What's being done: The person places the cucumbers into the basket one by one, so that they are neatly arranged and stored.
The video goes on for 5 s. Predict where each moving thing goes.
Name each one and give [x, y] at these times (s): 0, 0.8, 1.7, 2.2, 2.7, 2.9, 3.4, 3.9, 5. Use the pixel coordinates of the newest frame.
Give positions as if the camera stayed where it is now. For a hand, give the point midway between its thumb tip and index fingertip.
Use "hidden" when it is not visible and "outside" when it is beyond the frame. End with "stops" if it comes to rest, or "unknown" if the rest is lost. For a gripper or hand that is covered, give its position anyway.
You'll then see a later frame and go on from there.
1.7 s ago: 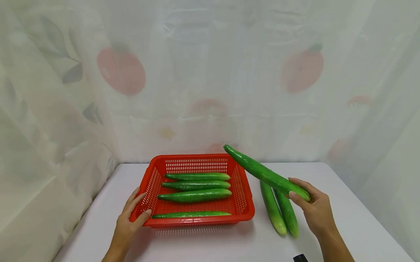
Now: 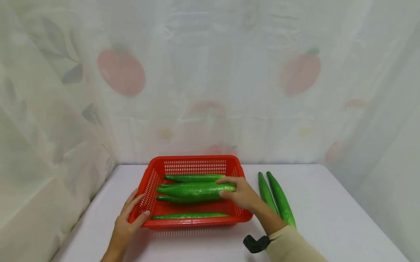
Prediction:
green cucumber: [197, 191] [191, 203] [194, 208] stops
right hand: [213, 189] [204, 197] [206, 199] [211, 188] [221, 182] [228, 179] [253, 175] [281, 173] [294, 198]

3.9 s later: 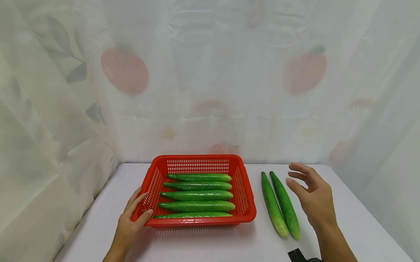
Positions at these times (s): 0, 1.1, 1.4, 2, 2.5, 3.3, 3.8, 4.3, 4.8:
green cucumber: [285, 202] [285, 202] [285, 202] [285, 202] [288, 201] [294, 196] [296, 190] [285, 177] [263, 166]
right hand: [285, 172] [298, 198] [296, 202] [287, 210] [294, 213] [302, 208] [307, 202] [302, 189] [281, 174]

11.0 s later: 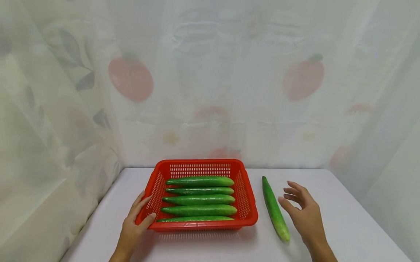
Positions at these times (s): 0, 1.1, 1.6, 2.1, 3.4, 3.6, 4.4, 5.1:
green cucumber with pale end: [274, 208] [274, 208] [273, 207] [273, 207] [289, 190] [288, 187] [257, 173] [224, 174]
right hand: [279, 190] [278, 210] [274, 215] [278, 217] [297, 201] [298, 197] [272, 183] [240, 178]

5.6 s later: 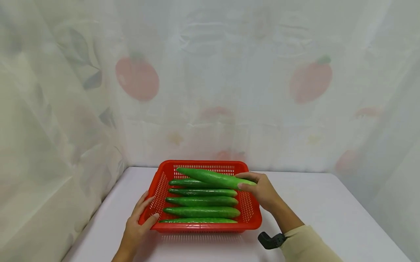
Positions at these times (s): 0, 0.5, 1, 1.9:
green cucumber with pale end: [217, 179] [208, 188] [202, 198] [201, 200]
right hand: [232, 182] [223, 187] [214, 194] [216, 194]

